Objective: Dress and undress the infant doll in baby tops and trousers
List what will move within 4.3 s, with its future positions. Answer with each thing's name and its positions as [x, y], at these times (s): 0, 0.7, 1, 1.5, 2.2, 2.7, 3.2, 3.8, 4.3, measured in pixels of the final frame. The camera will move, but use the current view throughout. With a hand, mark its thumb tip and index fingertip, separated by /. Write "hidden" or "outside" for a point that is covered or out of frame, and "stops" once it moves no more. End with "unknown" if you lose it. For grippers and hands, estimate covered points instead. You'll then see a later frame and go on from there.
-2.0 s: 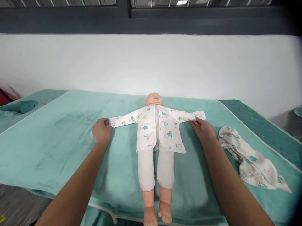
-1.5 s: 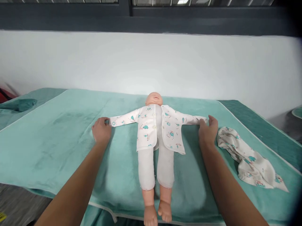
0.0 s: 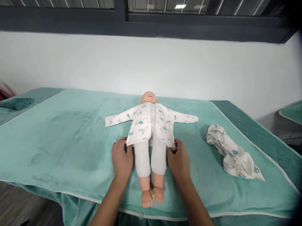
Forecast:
infant doll: [151, 139] [151, 139] [151, 139] [151, 139] [151, 139] [150, 139] [151, 116] [146, 115] [146, 115]
white printed baby top: [152, 124] [152, 124] [151, 124] [149, 123] [150, 121] [150, 123] [152, 108] stops
white printed baby trousers: [234, 154] [234, 154] [234, 154] [234, 154] [234, 154] [234, 154] [234, 154] [234, 154] [223, 144]
left hand: [129, 142]/[131, 143] [132, 144]/[131, 137] [131, 145]/[131, 138] [126, 151]/[130, 143] [126, 149]/[130, 143] [131, 121]/[132, 120] [140, 105]/[139, 104] [135, 122]/[135, 121] [154, 174]/[161, 166]
right hand: [171, 147]/[173, 140] [169, 138]/[169, 126] [155, 107]/[159, 109] [151, 110]/[151, 107] [154, 131]/[152, 133] [169, 121]/[170, 128] [164, 105]/[167, 109] [186, 126]/[190, 119] [232, 164]/[228, 156]

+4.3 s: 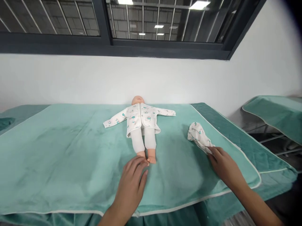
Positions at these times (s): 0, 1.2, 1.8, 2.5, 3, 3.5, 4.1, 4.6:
white printed baby trousers: [202, 139] [120, 165] [133, 144] [118, 152] [123, 159] [129, 156] [134, 155] [139, 169]
left hand: [146, 173]/[151, 165] [103, 124]/[117, 127] [103, 108]/[106, 114] [116, 123]/[126, 120] [118, 126]/[127, 121] [124, 127]/[132, 123] [132, 134]/[136, 128] [152, 151]/[156, 150]
right hand: [208, 154]/[206, 149] [124, 134]/[138, 128] [114, 104]/[129, 111] [121, 145]/[125, 150] [124, 150]/[124, 152] [128, 143]/[128, 150] [147, 134]/[134, 141] [152, 156]/[149, 151]

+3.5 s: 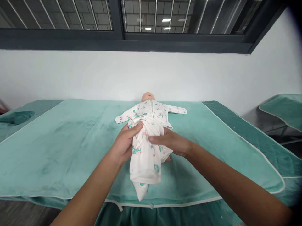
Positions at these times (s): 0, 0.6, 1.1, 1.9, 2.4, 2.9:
white printed baby trousers: [146, 151] [151, 150] [156, 164] [163, 161] [159, 150] [158, 143]
left hand: [144, 121]/[149, 117] [152, 128]/[152, 123] [169, 146]/[172, 146] [178, 150]/[176, 147] [168, 134]/[168, 131] [160, 127]/[158, 128]
right hand: [149, 137]/[146, 145] [168, 129]/[150, 135] [169, 151]/[163, 146] [176, 151]/[173, 146] [175, 135]/[174, 133] [168, 133]/[165, 125]

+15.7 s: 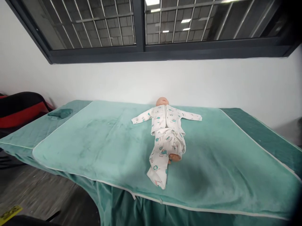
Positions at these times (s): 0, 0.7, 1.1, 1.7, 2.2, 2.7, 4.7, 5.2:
white printed baby trousers: [164, 151] [164, 151] [165, 156] [172, 161] [166, 153] [163, 154] [163, 154] [166, 152]

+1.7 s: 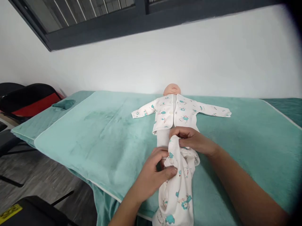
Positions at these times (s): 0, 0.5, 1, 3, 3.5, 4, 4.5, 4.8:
white printed baby trousers: [177, 178] [170, 164] [166, 164] [166, 164] [170, 163] [169, 160] [168, 160] [177, 157]
left hand: [176, 165]/[176, 160] [162, 127]/[163, 129] [158, 135]/[157, 133] [158, 132]/[156, 137] [170, 147]/[170, 140] [165, 133]/[166, 133] [163, 128]/[167, 130] [172, 146]/[174, 142]
right hand: [176, 142]/[174, 141] [178, 132]/[177, 137] [176, 140]/[167, 134] [180, 113]/[173, 123] [170, 122]/[173, 130] [169, 131]/[167, 136] [174, 155]/[167, 151] [168, 132]/[163, 135]

